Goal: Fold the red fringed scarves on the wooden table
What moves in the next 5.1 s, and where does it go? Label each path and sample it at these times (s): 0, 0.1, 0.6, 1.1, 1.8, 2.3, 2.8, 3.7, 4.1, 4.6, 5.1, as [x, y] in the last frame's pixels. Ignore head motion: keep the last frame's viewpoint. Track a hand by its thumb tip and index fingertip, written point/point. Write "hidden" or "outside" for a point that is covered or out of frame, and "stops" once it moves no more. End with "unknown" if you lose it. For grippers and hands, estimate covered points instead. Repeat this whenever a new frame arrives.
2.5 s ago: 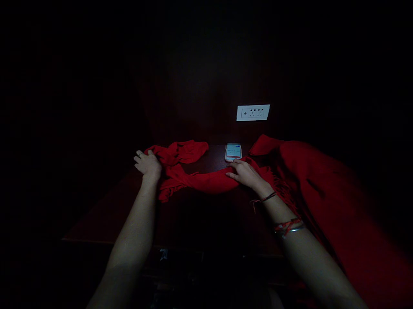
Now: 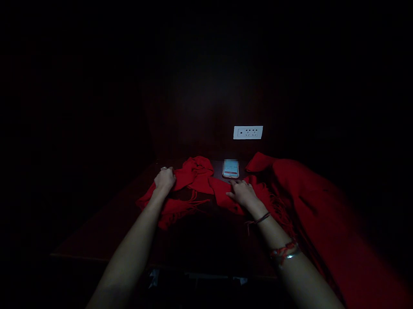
red fringed scarf: [203, 180] [201, 179] [201, 179] [194, 183] [202, 183] [208, 185] [204, 181] [212, 194] [209, 185] [191, 172] [199, 166]
left hand: [171, 174]/[170, 173] [152, 169]/[149, 166] [185, 179]/[185, 176] [137, 170]/[126, 164] [186, 179]/[187, 170] [200, 179]/[204, 179] [190, 169]/[190, 169] [211, 188]/[211, 178] [203, 172]/[205, 173] [170, 157]/[171, 156] [163, 159]/[163, 159]
right hand: [228, 191]/[229, 184] [231, 190]/[232, 189] [236, 175]/[232, 167] [252, 169]/[255, 161] [224, 190]/[222, 177] [231, 175]/[227, 173] [243, 179]/[240, 174] [229, 177]/[225, 180] [238, 176]/[234, 174] [249, 180]/[244, 176] [284, 140]/[275, 134]

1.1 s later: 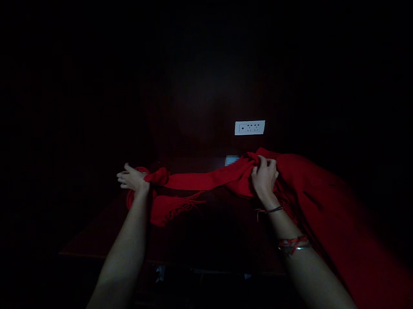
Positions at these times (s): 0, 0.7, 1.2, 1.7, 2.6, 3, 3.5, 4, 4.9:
red fringed scarf: [197, 181] [204, 181] [211, 183] [207, 178] [215, 191] [211, 183] [194, 170] [201, 164] [209, 164]
left hand: [140, 169]/[128, 164] [189, 177]/[189, 168] [203, 176]/[206, 176] [192, 167]/[192, 167] [214, 186]/[214, 176] [205, 170]/[207, 171] [172, 156]/[173, 155] [164, 158]/[165, 158] [114, 121]/[111, 125]
right hand: [255, 165]/[258, 157] [227, 187]/[225, 174] [233, 172]/[230, 170] [246, 175]/[243, 171] [232, 174]/[228, 177] [240, 172]/[236, 171] [252, 176]/[247, 172] [288, 134]/[278, 129] [327, 129]/[332, 137]

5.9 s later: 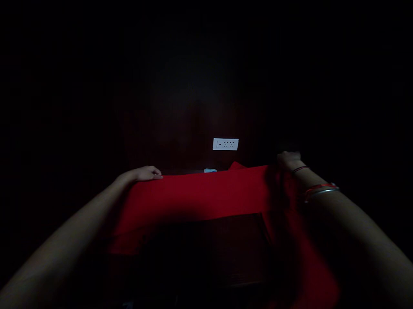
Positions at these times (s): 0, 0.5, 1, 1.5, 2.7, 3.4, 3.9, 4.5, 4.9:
red fringed scarf: [200, 196] [183, 206] [185, 204] [183, 211] [186, 203] [182, 201] [195, 194] [185, 190] [165, 203]
left hand: [163, 176]/[160, 177] [184, 184]/[185, 188] [163, 198]/[157, 202] [187, 196]/[186, 197] [171, 186]/[174, 183] [126, 189]/[123, 179] [144, 194]/[149, 195] [109, 176]/[115, 174] unknown

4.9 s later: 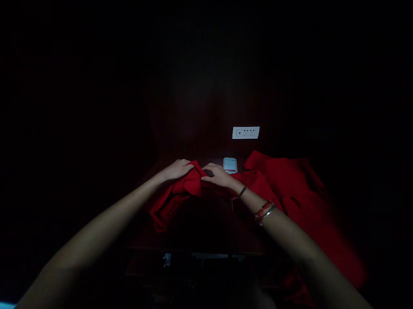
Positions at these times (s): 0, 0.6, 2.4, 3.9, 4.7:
red fringed scarf: [192, 184] [214, 170] [197, 190] [214, 187] [221, 186]
right hand: [204, 177]/[203, 170] [242, 152]/[240, 154] [220, 184]/[216, 175] [227, 178]/[227, 181] [245, 168]/[244, 168]

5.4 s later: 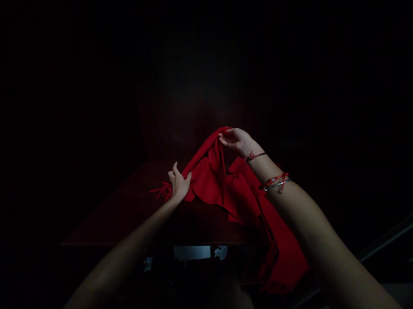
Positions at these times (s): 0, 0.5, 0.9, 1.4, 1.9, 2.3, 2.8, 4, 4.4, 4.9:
red fringed scarf: [212, 179] [215, 189] [210, 167] [197, 190] [192, 184] [192, 187] [198, 188] [192, 183] [187, 183] [184, 182]
left hand: [191, 174]/[178, 164] [208, 200]/[209, 191] [170, 145]/[175, 142] [185, 202]/[186, 201] [183, 163]/[184, 163] [191, 162]/[192, 159] [193, 205]/[193, 204] [170, 179]/[171, 173] [206, 196]/[211, 190] [204, 190]/[204, 191]
right hand: [225, 135]/[224, 131] [227, 200]/[226, 191] [252, 142]/[251, 137] [200, 212]/[205, 207] [207, 190]/[211, 194] [206, 181]/[204, 180] [209, 209]/[209, 207] [219, 179]/[222, 173] [219, 188]/[220, 192] [218, 185]/[216, 184]

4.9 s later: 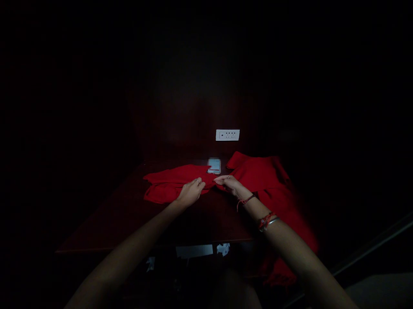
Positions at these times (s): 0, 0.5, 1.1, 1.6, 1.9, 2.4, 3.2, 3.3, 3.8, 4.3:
red fringed scarf: [181, 181] [181, 166] [181, 190] [188, 179] [193, 188] [196, 183] [199, 172] [202, 178] [194, 184] [192, 182]
left hand: [202, 188]/[202, 188] [132, 145]/[129, 144] [163, 200]/[163, 188] [162, 152]/[163, 150] [183, 177]/[178, 166] [180, 183]/[178, 169] [139, 172]/[146, 165] [145, 175]/[152, 169] [172, 178]/[177, 169] [173, 180]/[180, 171]
right hand: [216, 182]/[215, 181] [226, 132]/[223, 130] [194, 206]/[189, 201] [229, 164]/[221, 161] [209, 206]/[206, 200] [248, 168]/[246, 161] [281, 149]/[280, 143] [280, 152]/[277, 146] [213, 196]/[210, 193] [211, 188]/[208, 177]

